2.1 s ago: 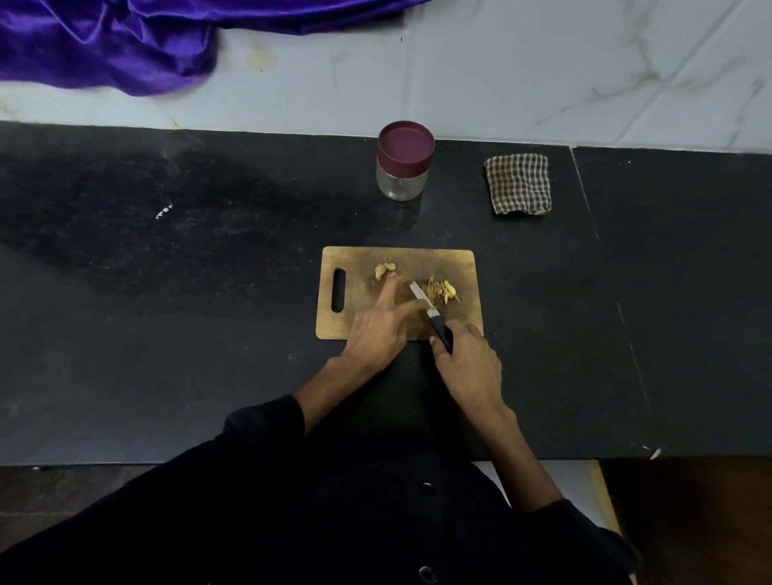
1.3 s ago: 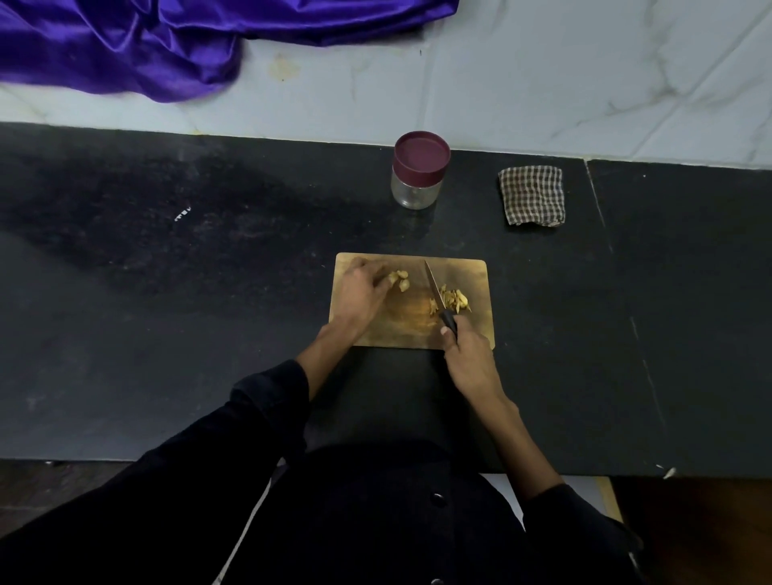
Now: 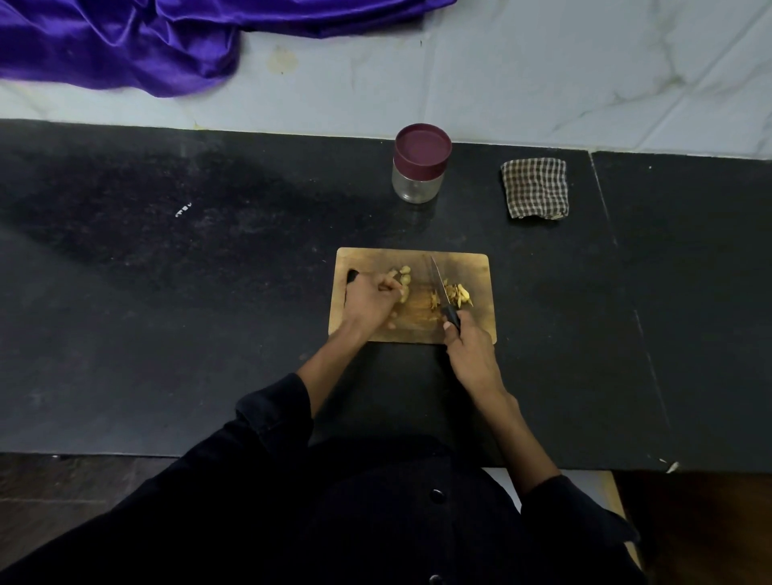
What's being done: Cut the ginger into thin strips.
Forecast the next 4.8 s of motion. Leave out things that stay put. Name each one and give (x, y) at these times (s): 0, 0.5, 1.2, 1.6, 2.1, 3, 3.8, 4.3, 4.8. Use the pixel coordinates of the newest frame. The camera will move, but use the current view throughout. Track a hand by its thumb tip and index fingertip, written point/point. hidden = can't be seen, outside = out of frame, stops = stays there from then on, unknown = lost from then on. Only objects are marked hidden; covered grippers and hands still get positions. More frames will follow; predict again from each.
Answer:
black-handled knife: (448, 303) (442, 314) (425, 321) (427, 322) (422, 328) (416, 332) (414, 327) (416, 334) (420, 334)
right hand: (448, 321)/(444, 321) (442, 336)/(439, 336) (423, 342)/(425, 345) (424, 338)/(426, 338) (416, 351)/(422, 348) (413, 358)/(416, 360) (407, 351)/(411, 355) (410, 358)/(415, 362) (414, 357)/(422, 357)

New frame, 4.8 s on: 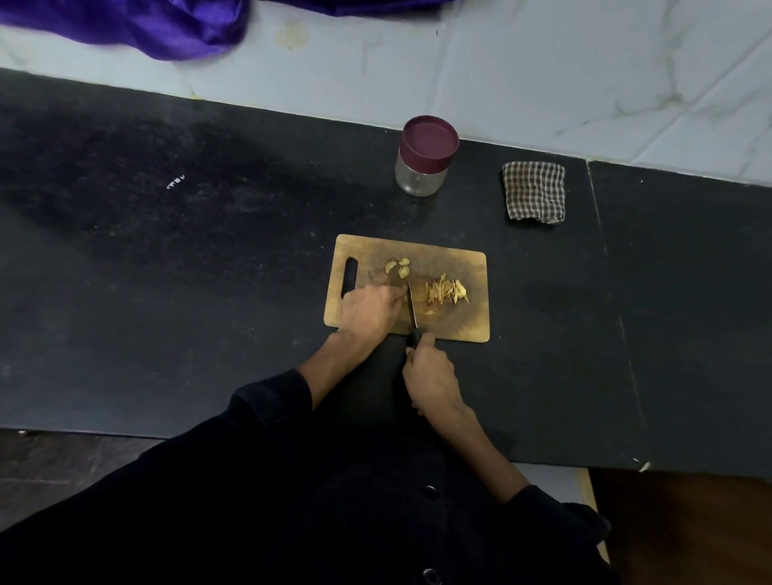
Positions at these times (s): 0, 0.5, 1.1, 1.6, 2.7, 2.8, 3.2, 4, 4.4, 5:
black-handled knife: (415, 327) (413, 322) (411, 323) (408, 323) (431, 321) (431, 320) (432, 320) (438, 319) (438, 318) (431, 321)
ginger slice: (391, 267) (391, 267) (391, 267) (391, 267) (394, 269) (395, 269) (406, 293) hidden hidden hidden
ginger slice: (404, 262) (404, 262) (404, 262) (404, 262) (404, 262) (404, 262) (404, 262) (403, 262) (403, 261) (403, 293)
left hand: (398, 293)/(403, 286) (392, 296)/(399, 281) (394, 302)/(402, 285) (388, 300)/(396, 282) (391, 268)/(394, 270) (390, 268)/(393, 272) (401, 293)/(402, 292) (404, 264)/(399, 260) (402, 262)/(400, 264) (401, 289)/(401, 291)
right hand: (409, 349)/(416, 349) (405, 343)/(408, 347) (406, 349)/(412, 346) (402, 347)/(406, 350) (424, 342)/(427, 346) (423, 342)/(427, 346) (425, 341)/(429, 345) (430, 340)/(434, 343) (430, 340)/(434, 342) (419, 342)/(422, 344)

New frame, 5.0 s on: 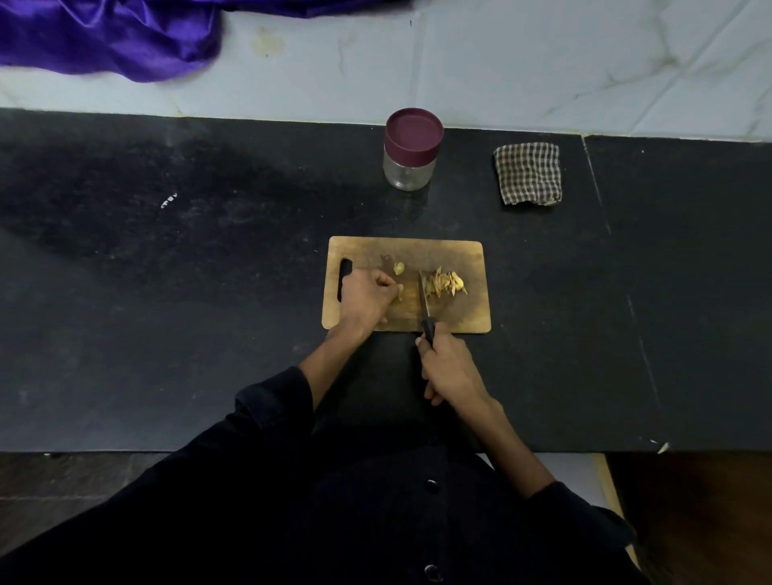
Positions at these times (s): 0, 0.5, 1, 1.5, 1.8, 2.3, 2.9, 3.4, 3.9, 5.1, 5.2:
black-handled knife: (428, 316) (411, 316) (408, 316) (422, 328) (410, 319) (420, 328) (407, 318) (407, 329) (413, 323) (431, 311) (434, 311)
left hand: (396, 286)/(397, 288) (395, 287)/(396, 290) (395, 286)/(397, 290) (396, 286)/(396, 288) (396, 286)/(398, 289) (395, 286)/(397, 289) (394, 288)/(396, 290) (395, 288)/(396, 288) (384, 286)/(389, 285) (386, 283)/(386, 278) (388, 278)/(387, 267)
right hand: (417, 338)/(422, 340) (401, 337)/(410, 341) (400, 342)/(407, 345) (411, 348)/(417, 351) (400, 341)/(408, 342) (411, 350)/(417, 350) (397, 340)/(405, 341) (403, 356)/(409, 355) (403, 347)/(411, 347) (432, 333)/(439, 323) (435, 332)/(442, 319)

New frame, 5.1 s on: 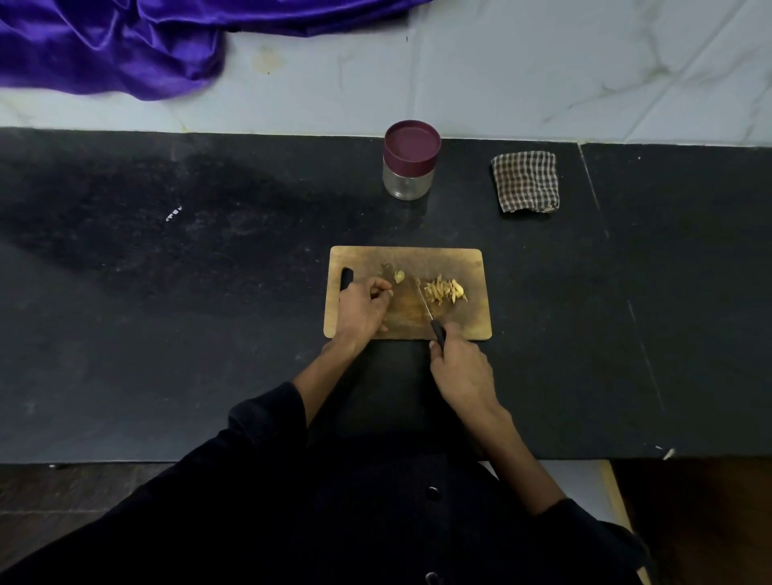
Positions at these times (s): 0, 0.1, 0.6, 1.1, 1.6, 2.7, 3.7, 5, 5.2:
black-handled knife: (432, 318) (435, 318) (434, 318) (436, 319) (425, 320) (426, 325) (413, 330) (452, 323) (455, 321)
ginger slice: (399, 276) (399, 276) (399, 275) (400, 291) (400, 297) (399, 296) hidden hidden hidden
left hand: (386, 291)/(387, 286) (388, 286)/(388, 275) (399, 274)/(400, 273) (396, 288)/(397, 287) (391, 295)/(391, 286) (391, 300)/(392, 283) (385, 312)/(394, 292) (391, 313)/(409, 282) (397, 313)/(425, 283)
right hand: (433, 340)/(440, 330) (436, 339)/(443, 326) (434, 340)/(442, 333) (432, 339)/(439, 333) (416, 335)/(425, 339) (418, 343)/(426, 345) (412, 351)/(420, 352) (451, 339)/(458, 337) (456, 338)/(464, 335)

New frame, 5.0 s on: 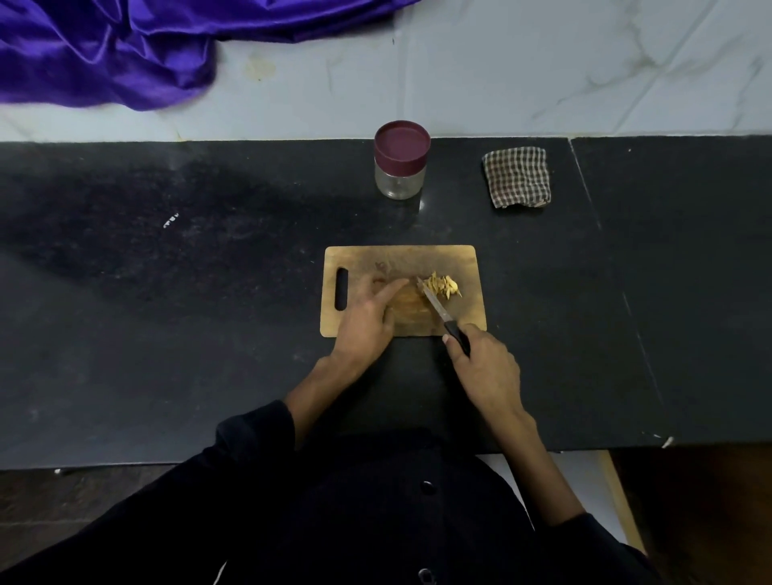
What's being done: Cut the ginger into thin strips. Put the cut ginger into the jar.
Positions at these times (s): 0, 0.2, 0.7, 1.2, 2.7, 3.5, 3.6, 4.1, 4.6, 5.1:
black-handled knife: (446, 318) (450, 316) (469, 326) (537, 308) hidden hidden hidden (516, 283) stops
clear jar: (399, 181) (399, 181) (399, 181) (399, 181) (399, 181) (396, 193) (400, 214) (392, 279) (402, 302) (398, 299)
maroon jar lid: (402, 146) (402, 146) (402, 146) (402, 146) (402, 146) (420, 170) (438, 202) (429, 284) (440, 305) (437, 301)
left hand: (386, 310)/(403, 280) (392, 310)/(418, 280) (408, 305)/(428, 269) (427, 288)/(426, 271) (385, 225)/(374, 184) (365, 201)/(362, 197) (367, 213)/(362, 214) (391, 250)/(392, 246) (403, 262)/(414, 278) (402, 260)/(413, 273)
right hand: (446, 334)/(453, 332) (451, 332)/(459, 330) (472, 339)/(475, 335) (533, 318)/(532, 322) (406, 190)/(429, 157) (398, 179)/(434, 141) (414, 198)/(452, 166) (423, 270)/(424, 266) (425, 332)/(438, 270) (442, 297)/(458, 265)

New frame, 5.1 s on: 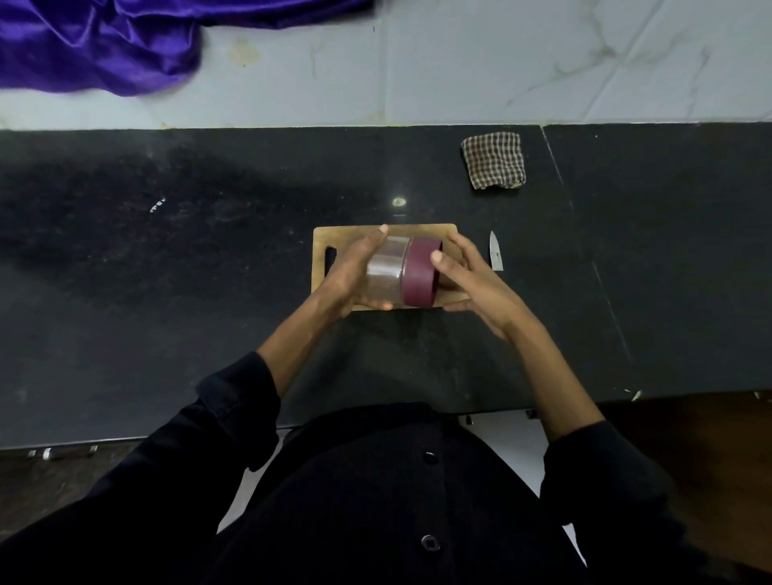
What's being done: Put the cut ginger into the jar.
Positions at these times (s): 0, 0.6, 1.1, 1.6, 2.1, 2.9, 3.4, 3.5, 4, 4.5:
clear jar: (386, 270) (394, 262) (448, 260) (484, 247) (461, 251) (358, 246) (352, 247) (351, 248) (362, 246) (363, 246)
maroon jar lid: (422, 273) (431, 268) (493, 269) (547, 271) (571, 276) stops
left hand: (389, 228)/(399, 244) (403, 220)/(405, 240) (464, 217)/(471, 242) (496, 205)/(497, 231) (466, 210)/(473, 234) (352, 279)/(345, 229) (375, 276)/(346, 224) (373, 276)/(346, 223) (381, 278)/(352, 223) (383, 277)/(351, 223)
right hand: (427, 260)/(441, 235) (436, 255)/(443, 237) (497, 298)/(515, 229) (549, 286)/(566, 239) (521, 255)/(545, 213) (353, 265)/(375, 208) (433, 258)/(439, 221) (448, 269)/(453, 243) (418, 272)/(429, 251) (430, 264)/(427, 253)

